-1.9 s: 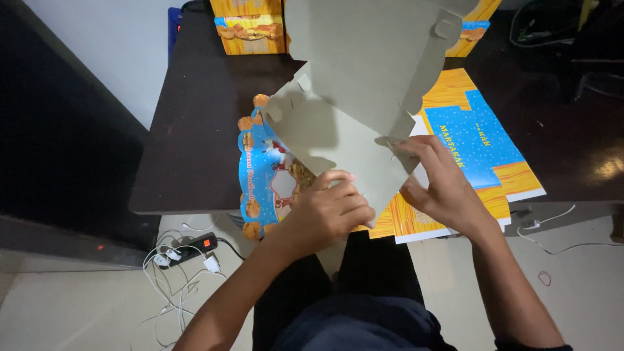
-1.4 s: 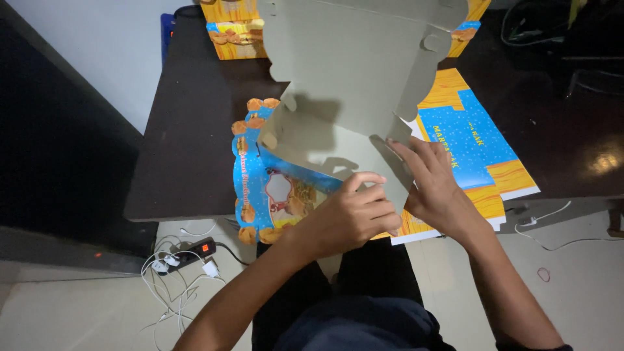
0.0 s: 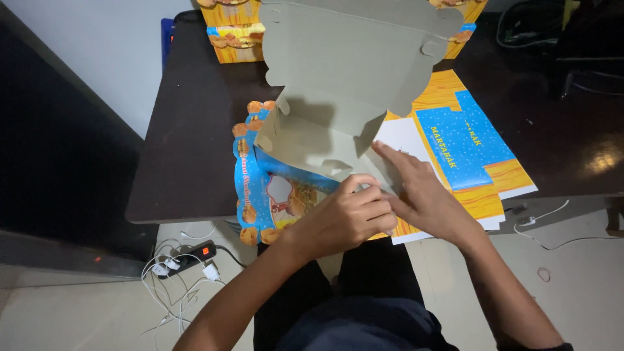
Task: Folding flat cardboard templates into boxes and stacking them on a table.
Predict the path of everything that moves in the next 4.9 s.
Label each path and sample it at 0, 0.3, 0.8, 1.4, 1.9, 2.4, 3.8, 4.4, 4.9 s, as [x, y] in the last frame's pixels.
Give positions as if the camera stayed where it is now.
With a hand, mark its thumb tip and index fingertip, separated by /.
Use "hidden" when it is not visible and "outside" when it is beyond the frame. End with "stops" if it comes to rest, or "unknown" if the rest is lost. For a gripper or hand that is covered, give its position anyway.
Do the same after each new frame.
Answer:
partly folded cardboard box with open lid: [343, 112] [343, 109] [343, 107] [351, 101] [360, 105] [364, 105] [367, 80] [359, 80] [354, 81]
left hand: [397, 228]/[389, 220] [390, 219]/[376, 215] [342, 171]/[350, 165] [359, 164]/[370, 147] [350, 185]/[376, 157] [348, 187]/[378, 158] [328, 150]/[354, 129] [329, 151]/[355, 126] [339, 165]/[358, 134]
right hand: [381, 198]/[376, 146] [377, 206]/[364, 170] [368, 202]/[355, 185] [362, 185]/[359, 185] [367, 186]/[367, 184] [370, 188]/[368, 186] [346, 148]/[343, 155] [351, 142]/[345, 153] [349, 144]/[348, 153]

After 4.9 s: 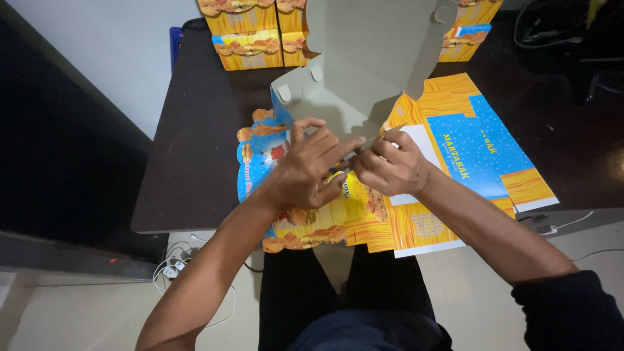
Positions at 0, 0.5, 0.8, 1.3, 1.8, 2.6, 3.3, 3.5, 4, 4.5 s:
partly folded cardboard box with open lid: [359, 88] [366, 84] [359, 82] [363, 82] [367, 82] [362, 81] [369, 79] [379, 81] [370, 79] [348, 81]
left hand: [344, 174]/[364, 143] [343, 159]/[349, 133] [340, 152]/[345, 131] [337, 152]/[344, 129] [334, 151]/[341, 132] [339, 153]/[343, 135] [334, 146]/[336, 144] [329, 141]/[329, 145] [319, 132]/[316, 142] [323, 133]/[315, 134]
right hand: [354, 152]/[354, 161] [354, 161]/[359, 145] [356, 148]/[365, 138] [354, 149]/[365, 144] [356, 152]/[361, 150] [354, 149]/[360, 144] [353, 149]/[360, 139] [368, 151]/[368, 143] [398, 115]/[398, 118] [376, 129]/[368, 120]

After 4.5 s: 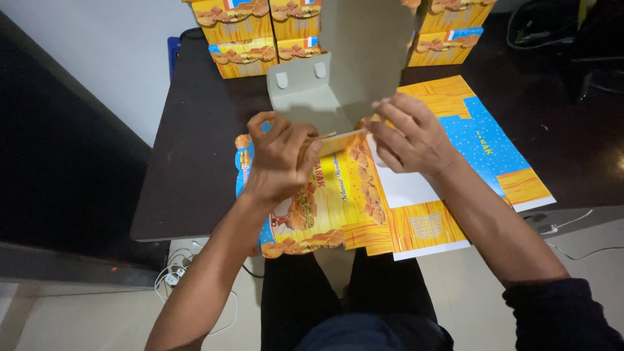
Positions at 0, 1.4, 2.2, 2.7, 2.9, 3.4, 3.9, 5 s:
partly folded cardboard box with open lid: [343, 88] [335, 83] [337, 80] [336, 78] [339, 77] [343, 78] [377, 76] [392, 75]
left hand: [319, 139]/[312, 140] [360, 116]/[363, 113] [364, 121]/[379, 112] [384, 127]/[377, 113] [379, 137]/[368, 124] [365, 127]/[367, 118] [369, 128]/[381, 123] [383, 130]/[387, 132]
right hand: [372, 133]/[364, 125] [366, 126]/[372, 131] [372, 123]/[375, 128] [378, 127]/[391, 125] [376, 132]/[395, 131] [414, 103]/[431, 87] [420, 77]/[418, 78] [415, 82]/[426, 54]

